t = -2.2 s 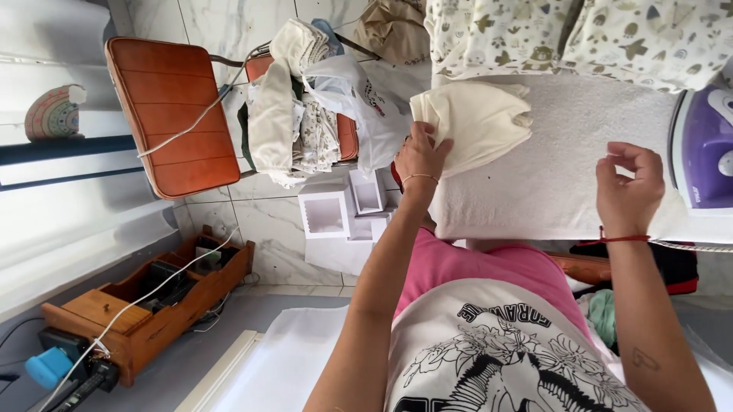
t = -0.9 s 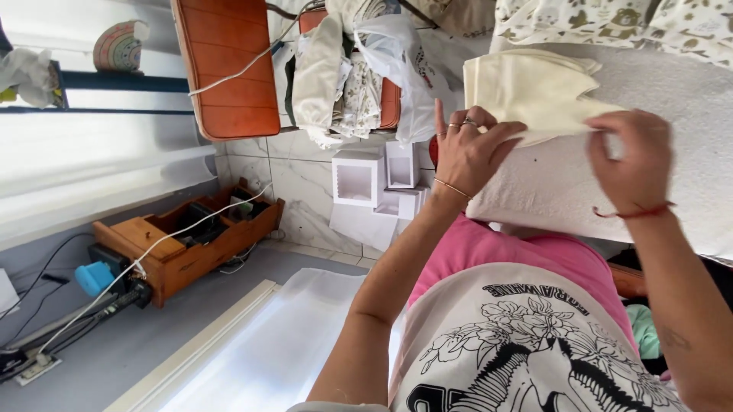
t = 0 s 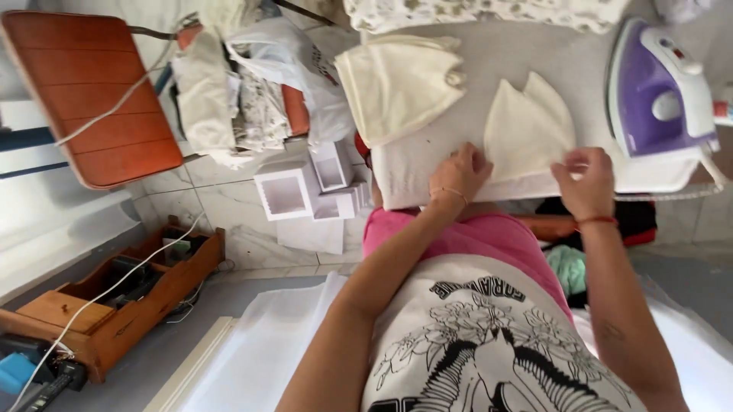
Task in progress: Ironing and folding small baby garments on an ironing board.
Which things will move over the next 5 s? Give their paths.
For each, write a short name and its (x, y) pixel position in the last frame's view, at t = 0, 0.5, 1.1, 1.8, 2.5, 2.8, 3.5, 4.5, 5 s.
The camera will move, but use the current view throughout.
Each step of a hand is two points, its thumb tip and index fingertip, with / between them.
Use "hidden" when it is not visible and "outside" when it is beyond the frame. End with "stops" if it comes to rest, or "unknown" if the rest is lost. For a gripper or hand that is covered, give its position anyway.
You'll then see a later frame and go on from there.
purple and white iron: (661, 92) (657, 87) (559, 153) (548, 119) (537, 154) (533, 164) (540, 144) (575, 138) (540, 128)
left hand: (485, 163)/(476, 164) (486, 168)/(488, 156) (481, 169)/(474, 171) (437, 183)/(436, 184) (436, 182)/(435, 181) (435, 177)/(435, 176) (457, 149)/(448, 146) (515, 216)/(513, 204) (424, 160)/(417, 159)
right hand: (560, 163)/(573, 153) (673, 98)/(714, 77) (565, 160)/(572, 125) (547, 133)/(553, 97) (531, 168)/(531, 129) (521, 183)/(524, 147) (544, 144)/(567, 124) (586, 144)/(599, 106) (537, 132)/(554, 102)

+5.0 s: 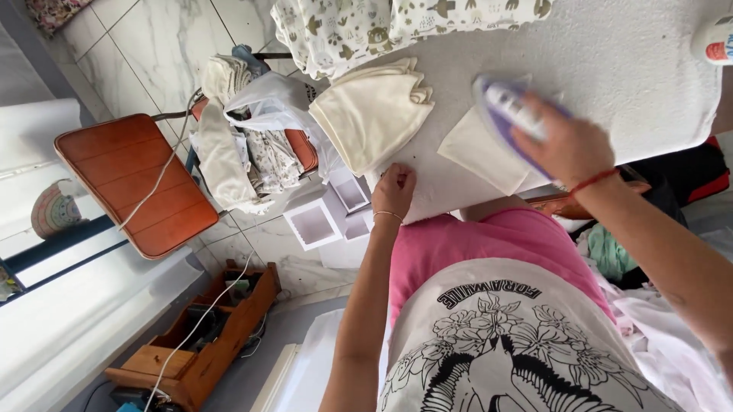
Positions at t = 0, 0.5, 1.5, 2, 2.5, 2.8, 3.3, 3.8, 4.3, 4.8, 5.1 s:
purple and white iron: (521, 122) (497, 168) (565, 159) (645, 121) (645, 121) (645, 121) (645, 121) (645, 121) (645, 121) (639, 123) (538, 141)
cream baby hat: (481, 151) (481, 151) (513, 136) (520, 139) (544, 121) (604, 125) (647, 17) outside hidden hidden hidden
cream baby hat: (370, 114) (370, 114) (370, 114) (370, 114) (370, 114) (370, 114) (370, 114) (376, 103) (509, 126) (515, 125) (502, 121)
left hand: (414, 179)/(408, 179) (413, 178)/(410, 176) (484, 126)/(472, 108) (486, 121)/(474, 115) (493, 142)/(506, 104) (522, 120)/(520, 113) (446, 163)/(447, 154) (398, 148)/(381, 145) (452, 123)/(452, 116) (477, 166)/(471, 163) (480, 165)/(471, 159)
right hand: (507, 134)/(516, 102) (497, 167)/(530, 136) (581, 158)/(613, 132) (605, 137)/(612, 135) (571, 154)/(585, 119) (649, 130)/(647, 119) unknown

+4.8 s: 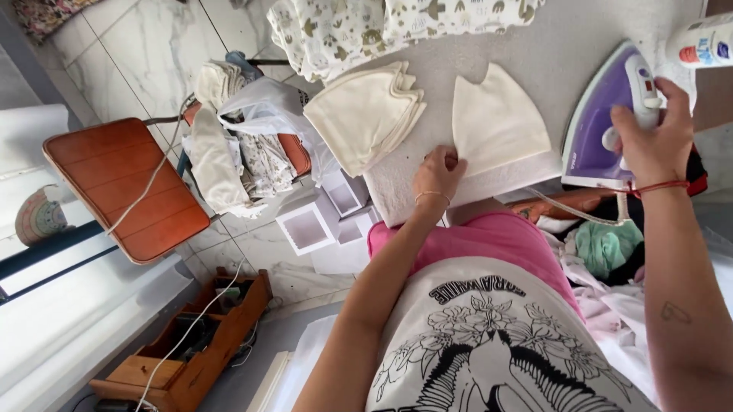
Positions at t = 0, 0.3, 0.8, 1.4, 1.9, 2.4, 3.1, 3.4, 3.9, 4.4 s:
purple and white iron: (613, 120) (520, 138) (486, 120) (584, 146) (619, 96) stops
cream baby hat: (496, 120) (484, 115) (484, 115) (484, 115) (500, 110) (529, 118) outside outside hidden hidden
cream baby hat: (362, 117) (362, 117) (362, 117) (362, 117) (362, 117) (362, 117) (362, 117) (369, 116) (375, 111) (456, 119)
left hand: (462, 163)/(457, 160) (466, 162)/(456, 157) (434, 161)/(430, 159) (455, 133)/(445, 128) (467, 140)/(456, 122) (485, 129)/(480, 118) (355, 142)/(323, 129) (332, 123)/(311, 124) (342, 99)/(329, 96) (411, 137)/(404, 133)
right hand: (617, 108)/(648, 82) (509, 138)/(521, 107) (471, 124)/(483, 91) (579, 133)/(600, 107) (518, 112)/(539, 95) (567, 131)/(569, 110) unknown

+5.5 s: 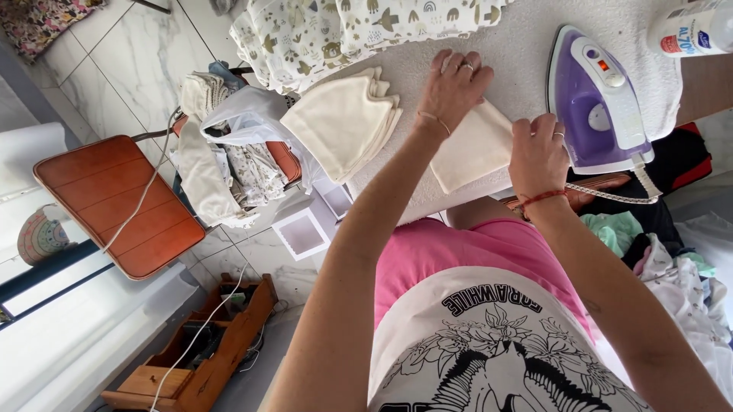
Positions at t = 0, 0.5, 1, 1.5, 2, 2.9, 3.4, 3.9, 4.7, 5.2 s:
purple and white iron: (596, 103) (579, 102) (467, 136) (472, 167) (539, 112) (574, 76) (574, 76) (574, 76) (517, 130) (451, 199)
cream baby hat: (472, 149) (451, 136) (387, 175) (387, 175) (387, 175) (484, 150) outside outside stops
cream baby hat: (340, 122) (340, 122) (340, 122) (340, 122) (340, 122) (340, 122) (340, 122) (334, 116) (453, 165) (435, 160)
left hand: (472, 96)/(480, 81) (508, 189)/(513, 149) (421, 158)/(412, 152) (377, 166)/(373, 162) (426, 156)/(417, 150) (455, 160)/(454, 137) (358, 157)/(332, 121) (352, 156)/(341, 153) (459, 199)/(460, 199) (369, 174)/(368, 173)
right hand: (519, 139)/(524, 130) (581, 109)/(602, 68) (470, 144)/(475, 110) (469, 184)/(451, 161) (538, 107)/(551, 69) (528, 151)/(527, 133) outside (609, 46)/(628, 27) (524, 136)/(534, 100) (465, 223)/(444, 206)

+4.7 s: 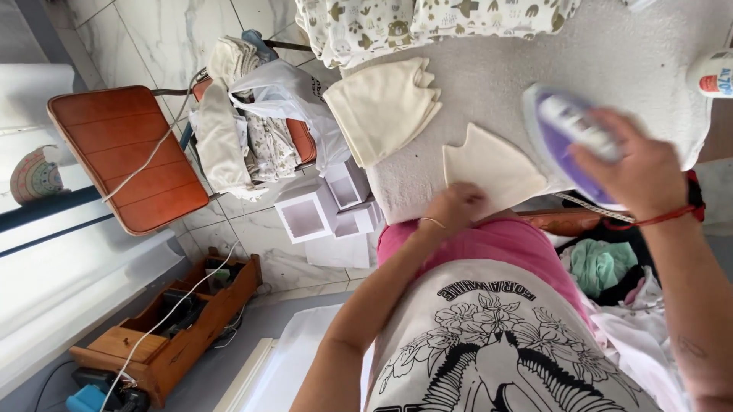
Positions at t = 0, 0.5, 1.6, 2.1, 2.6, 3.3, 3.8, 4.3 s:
purple and white iron: (576, 140) (498, 197) (639, 71) (639, 71) (639, 71) (589, 116) (496, 178) (506, 169)
cream baby hat: (490, 169) (473, 161) (507, 151) (626, 109) outside hidden hidden hidden
cream baby hat: (381, 109) (381, 109) (381, 109) (381, 109) (383, 101) (483, 155) (470, 142) (470, 142)
left hand: (488, 203)/(486, 204) (399, 167)/(398, 166) (468, 156)/(453, 125) (463, 129)/(462, 118) (379, 153)/(373, 150) (481, 213)/(478, 215) (404, 193)/(395, 194) (410, 173)/(403, 176)
right hand: (570, 150)/(584, 117) (493, 226)/(474, 207) (547, 160)/(561, 100) (683, 93)/(698, 86) outside (580, 121)/(600, 85) (485, 208)/(468, 192) (481, 198)/(468, 175)

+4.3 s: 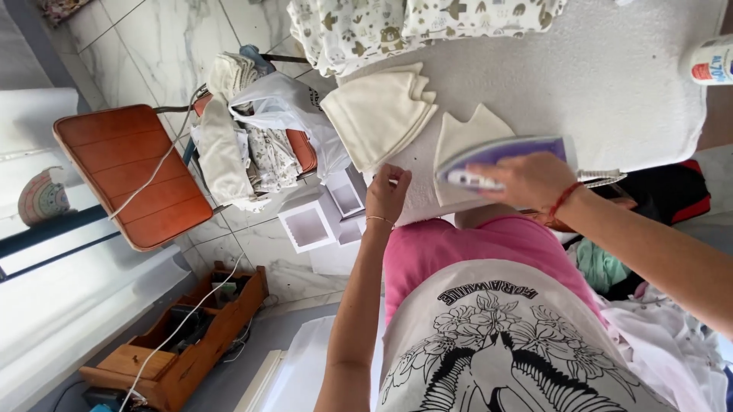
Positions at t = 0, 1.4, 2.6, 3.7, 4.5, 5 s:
purple and white iron: (504, 164) (617, 99) (516, 148) (517, 115) (604, 101) (604, 101)
cream baby hat: (470, 137) (698, 4) hidden hidden hidden hidden
cream baby hat: (376, 114) (380, 104) (471, 160) (471, 160) (493, 150) outside
left hand: (409, 173)/(403, 176) (399, 154)/(397, 137) (430, 194)/(426, 194) (424, 172)/(423, 164) (459, 171)/(457, 148) (399, 158)/(390, 137)
right hand: (481, 194)/(467, 172) outside (493, 170)/(491, 141) (508, 123)/(507, 94) (529, 177)/(528, 141) outside

